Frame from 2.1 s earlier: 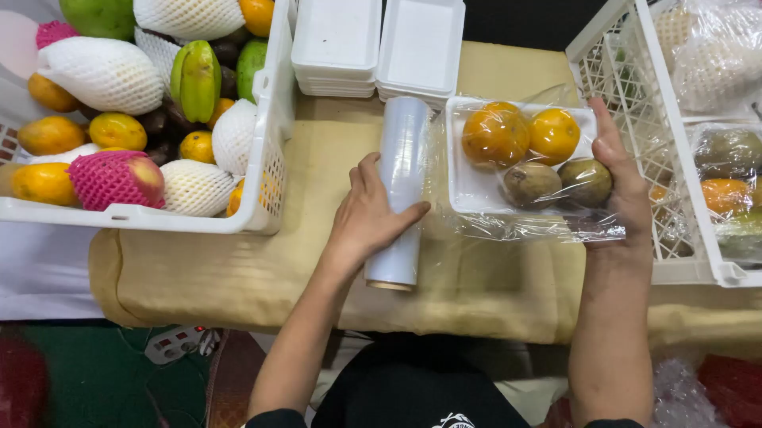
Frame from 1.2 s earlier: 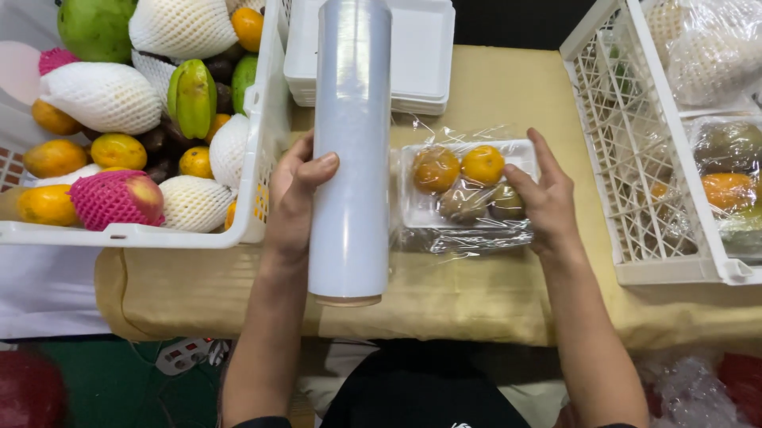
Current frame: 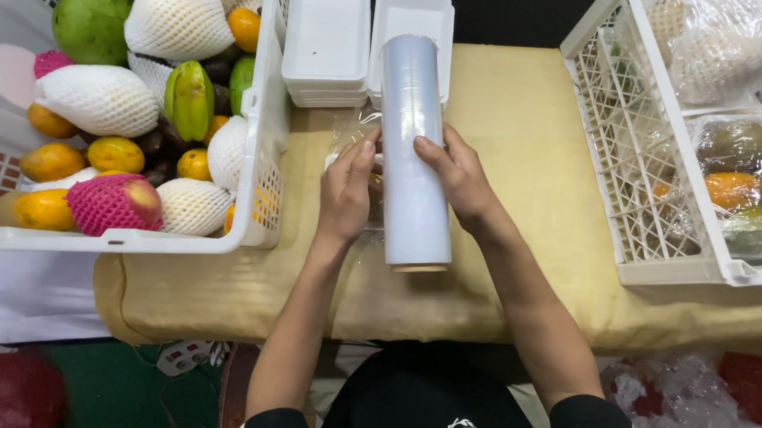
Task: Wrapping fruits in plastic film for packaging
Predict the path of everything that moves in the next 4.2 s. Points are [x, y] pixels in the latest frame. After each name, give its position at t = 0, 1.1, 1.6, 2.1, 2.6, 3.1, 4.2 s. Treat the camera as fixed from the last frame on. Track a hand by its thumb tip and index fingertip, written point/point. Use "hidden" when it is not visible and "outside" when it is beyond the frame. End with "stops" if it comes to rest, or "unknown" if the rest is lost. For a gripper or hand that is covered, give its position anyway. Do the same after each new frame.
roll of clear plastic film: [414, 152] [497, 198] [499, 199] [511, 194] [526, 195] [545, 197] [561, 202]
white foam tray of orange and brown fruits: [376, 190] [392, 192] stops
left hand: [369, 146]/[384, 126] [395, 189]/[373, 141] [462, 228]/[459, 167] [461, 216]/[457, 168] [480, 218]/[485, 160] [483, 220]/[488, 168] [485, 227]/[491, 169]
right hand: [417, 134]/[411, 119] [482, 193]/[513, 144] [489, 184]/[518, 141] [517, 176]/[528, 139] [511, 188]/[537, 143] [521, 194]/[541, 147] [547, 192]/[539, 172]

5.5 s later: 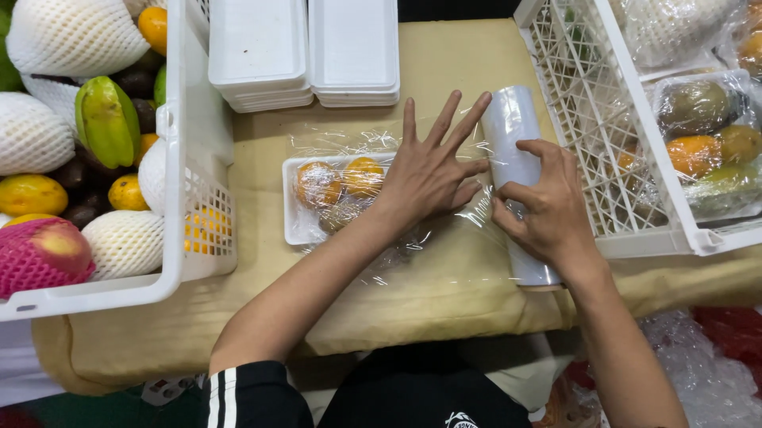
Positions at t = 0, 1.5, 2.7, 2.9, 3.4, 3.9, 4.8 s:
left hand: [479, 184]/[482, 166] [474, 188]/[481, 178] [501, 217]/[502, 205] [493, 232]/[494, 226] [499, 250]/[498, 242] [485, 283]/[478, 268] [478, 188]/[469, 172]
right hand: [495, 196]/[503, 198] [504, 185]/[501, 179] [498, 186]/[495, 179] [499, 186]/[494, 180] [500, 186]/[495, 180] [500, 187]/[496, 181] [508, 184]/[510, 167]

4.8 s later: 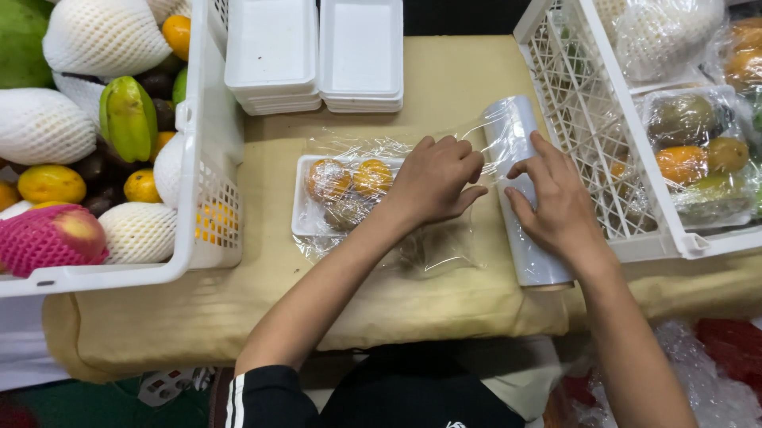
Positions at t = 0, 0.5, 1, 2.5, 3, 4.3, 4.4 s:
left hand: [479, 191]/[470, 176] [464, 192]/[458, 177] [462, 184]/[459, 178] [468, 169]/[468, 187] [473, 166]/[478, 166] [362, 186]/[340, 161] [364, 190]/[346, 159]
right hand: [507, 189]/[509, 172] [482, 174]/[487, 168] [504, 147]/[508, 156] [504, 153]/[497, 183] [518, 151]/[503, 159] [497, 164]/[467, 148] [492, 169]/[470, 156]

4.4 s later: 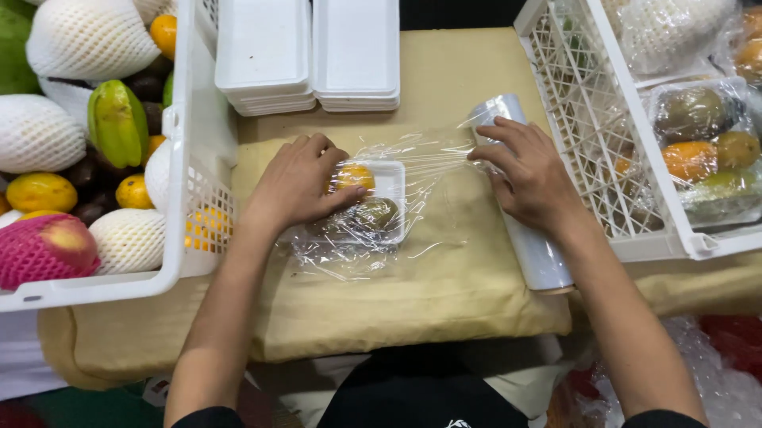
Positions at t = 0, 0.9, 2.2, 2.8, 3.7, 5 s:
left hand: [359, 192]/[341, 161] [444, 174]/[454, 179] [462, 213]/[457, 214] [466, 202]/[470, 192] [435, 164]/[442, 172] [434, 158]/[438, 156]
right hand: [491, 169]/[469, 156] [493, 165]/[501, 198] [487, 174]/[473, 168] [483, 175]/[472, 172] [486, 143]/[496, 159] [480, 117]/[490, 133]

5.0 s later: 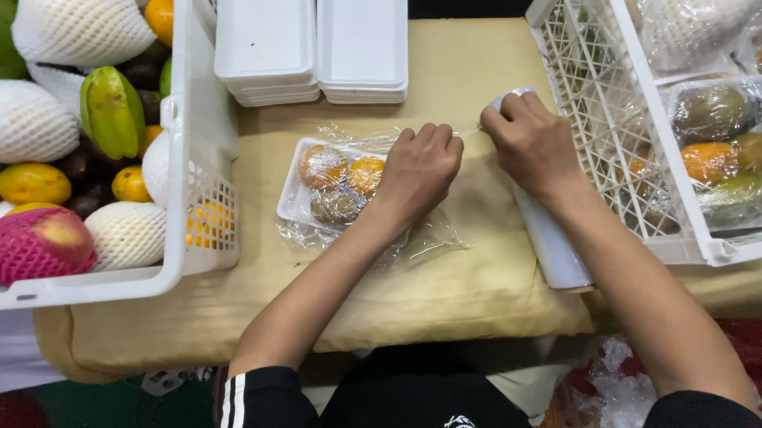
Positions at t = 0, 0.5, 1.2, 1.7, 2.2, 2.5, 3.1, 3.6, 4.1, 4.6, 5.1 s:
roll of clear plastic film: [542, 193] [545, 192] [557, 190] [583, 196] stops
white foam tray of orange and brown fruits: [348, 189] [350, 187] [351, 189] [352, 189] [354, 191] [353, 191] [342, 181] [371, 159] [375, 189] stops
left hand: [443, 155]/[448, 153] [440, 161]/[447, 162] [455, 153]/[445, 155] [456, 143]/[449, 147] [424, 138]/[435, 118] [443, 173]/[419, 153] [417, 114]/[402, 126] [368, 18]/[343, 61] [291, 116]/[310, 155] [301, 133]/[313, 115] [303, 121]/[314, 149]
right hand: [493, 113]/[503, 130] [499, 102]/[516, 109] [502, 162]/[502, 109] [433, 202]/[436, 190] [458, 212]/[451, 219] [461, 218]/[452, 225] [453, 202]/[441, 211] [482, 113]/[471, 129] [441, 105]/[430, 119] [426, 156]/[418, 142] [485, 78]/[470, 63]

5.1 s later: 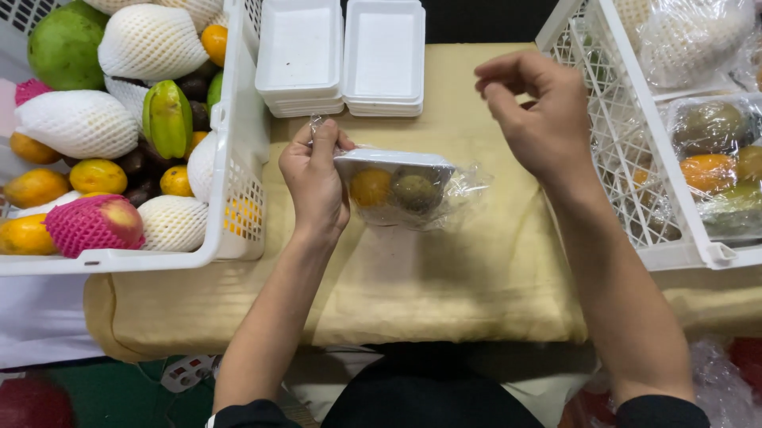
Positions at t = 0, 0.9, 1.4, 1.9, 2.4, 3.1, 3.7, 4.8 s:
white foam tray of orange and brown fruits: [395, 187] [379, 187] [379, 190] [397, 177] [410, 183] [403, 200] [398, 204] [397, 202]
left hand: [331, 123]/[340, 148] [376, 132]/[359, 140] [401, 138]/[395, 155] [335, 108]/[368, 117] [367, 142]/[365, 149] [366, 155]/[361, 160] [368, 164]/[365, 168] [348, 171]/[345, 175]
right hand: [491, 87]/[477, 73] [381, 193]/[367, 147] [380, 192]/[358, 139] [404, 168]/[391, 133] [447, 162]/[453, 142] [441, 201]/[445, 178] [437, 174]/[437, 174] [447, 174]/[418, 168]

